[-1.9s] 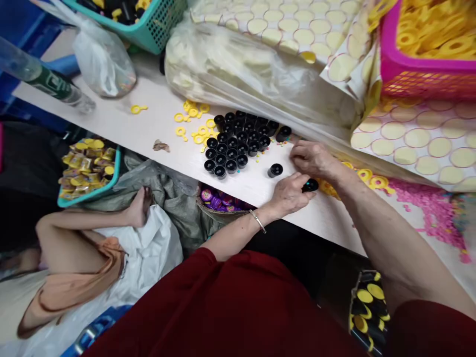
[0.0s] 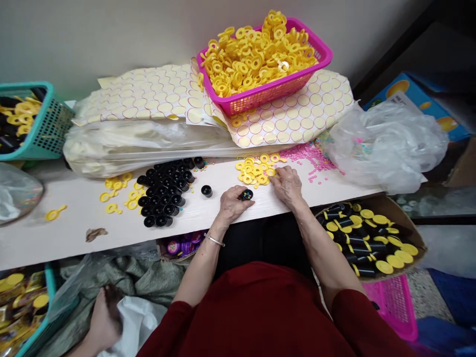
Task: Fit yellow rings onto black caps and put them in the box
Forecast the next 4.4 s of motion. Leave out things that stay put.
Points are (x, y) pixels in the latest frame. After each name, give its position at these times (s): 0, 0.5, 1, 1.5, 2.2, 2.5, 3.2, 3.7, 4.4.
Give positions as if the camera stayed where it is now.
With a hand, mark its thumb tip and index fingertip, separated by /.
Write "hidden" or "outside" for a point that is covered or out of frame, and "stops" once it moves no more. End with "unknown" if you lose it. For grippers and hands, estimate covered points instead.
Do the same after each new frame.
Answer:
yellow ring with tab: (271, 173) (273, 172) (270, 169) (274, 190) (247, 194) (251, 194) (248, 197) stops
left hand: (253, 201)/(250, 193) (254, 201)/(250, 193) (253, 200)/(250, 192) (253, 201)/(251, 191) (249, 201)/(251, 196) (245, 193)/(250, 192) (246, 190)/(249, 192) stops
right hand: (272, 175)/(273, 172) (276, 170)/(272, 170) (273, 172)/(269, 168) (273, 193)/(273, 186) (246, 198)/(244, 188) (246, 197)/(244, 186) (247, 189)/(247, 192) stops

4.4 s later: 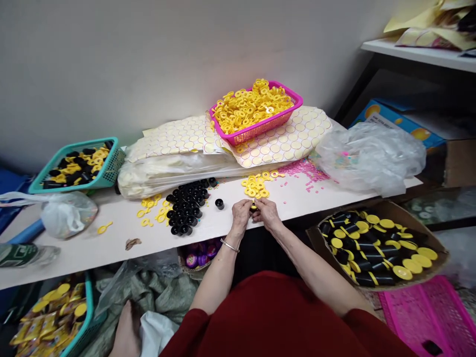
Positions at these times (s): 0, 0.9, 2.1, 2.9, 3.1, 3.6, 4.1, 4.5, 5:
black cap: (254, 210) (256, 209) (253, 221) (224, 247) (213, 246) (205, 248) (203, 250) (207, 248) (211, 248)
yellow ring with tab: (254, 206) (265, 201) (279, 199) stops
left hand: (252, 199)/(254, 205) (254, 212)/(254, 201) (249, 215)/(251, 222) (231, 250)/(227, 243) (218, 245)/(213, 238) (212, 246)/(206, 238) (212, 248)/(208, 243) (215, 249)/(209, 243) (217, 249)/(212, 243)
right hand: (252, 197)/(254, 202) (258, 201)/(259, 197) (251, 224)/(251, 218) (228, 235)/(222, 225) (211, 233)/(206, 223) (202, 232)/(201, 224) (206, 247)/(203, 251) (211, 214)/(204, 211) (207, 206)/(205, 206)

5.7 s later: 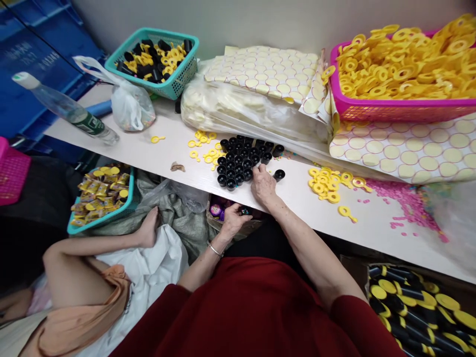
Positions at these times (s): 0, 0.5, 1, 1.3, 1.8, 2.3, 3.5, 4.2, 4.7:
black cap: (245, 210) (247, 210) (262, 227) (305, 222) (321, 210) stops
yellow ring with tab: (345, 211) (345, 211) (345, 211) (345, 211) (345, 211) (345, 211) (345, 211) (345, 211) (350, 201)
left hand: (253, 216)/(250, 205) (254, 216)/(250, 206) (271, 235)/(270, 224) (314, 233)/(311, 219) (325, 219)/(327, 208) (324, 218)/(327, 208) (325, 220)/(327, 210) (323, 218)/(328, 213) (325, 222)/(327, 210)
right hand: (258, 175)/(252, 172) (256, 188)/(251, 188) (268, 234)/(260, 230) (338, 220)/(333, 213) (357, 207)/(354, 204) (360, 214)/(354, 212) (351, 208)/(346, 209) (331, 212)/(323, 213) (354, 204)/(356, 198)

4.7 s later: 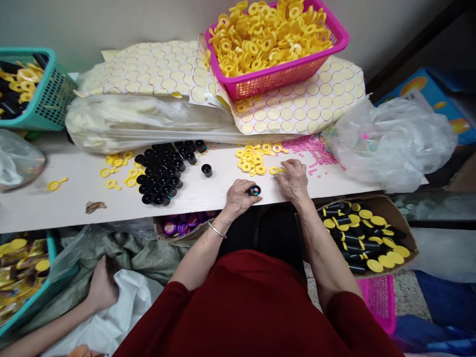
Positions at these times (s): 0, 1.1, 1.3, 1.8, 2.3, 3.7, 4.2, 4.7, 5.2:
black cap: (254, 190) (253, 192) (257, 192) (255, 194) (254, 195) (310, 259) (319, 266) hidden hidden
yellow ring with tab: (275, 171) (257, 189) (259, 189) (255, 191) (254, 191) (311, 256) (319, 262) hidden hidden
left hand: (260, 198)/(257, 187) (247, 187)/(251, 183) (256, 185)/(257, 189) (256, 184)/(256, 188) (256, 182)/(255, 187) (316, 269)/(314, 254) (321, 275)/(320, 268) (319, 259)/(322, 239) (264, 175)/(263, 167)
right hand: (275, 173)/(276, 166) (254, 193)/(253, 186) (254, 192)/(254, 188) (257, 183)/(254, 186) (254, 179)/(254, 186) (322, 274)/(303, 238) (318, 269)/(311, 249) (377, 224)/(378, 220) (414, 206)/(412, 213)

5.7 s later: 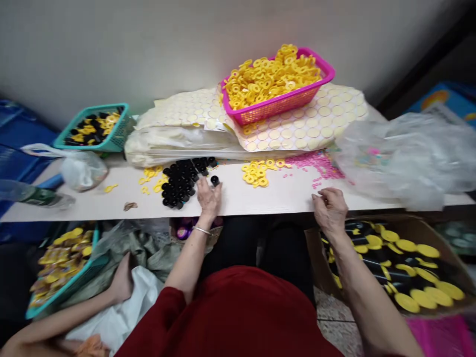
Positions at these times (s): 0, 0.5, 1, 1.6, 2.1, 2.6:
clear plastic bag of colored beads: (408, 159) (408, 159) (408, 159) (408, 159) (400, 148) (396, 149)
left hand: (218, 184)/(209, 177) (226, 191)/(219, 185) (180, 214)/(180, 214) (226, 188)/(220, 180) stops

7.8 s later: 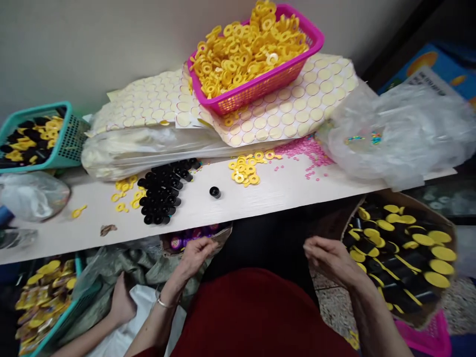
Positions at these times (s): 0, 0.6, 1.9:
black cap: (215, 192) (229, 198) (301, 176)
left hand: (217, 232)/(213, 234) (236, 199)/(231, 193) (307, 182)/(305, 175)
right hand: (304, 245)/(309, 256) (281, 175)/(279, 180) (366, 131)/(361, 130)

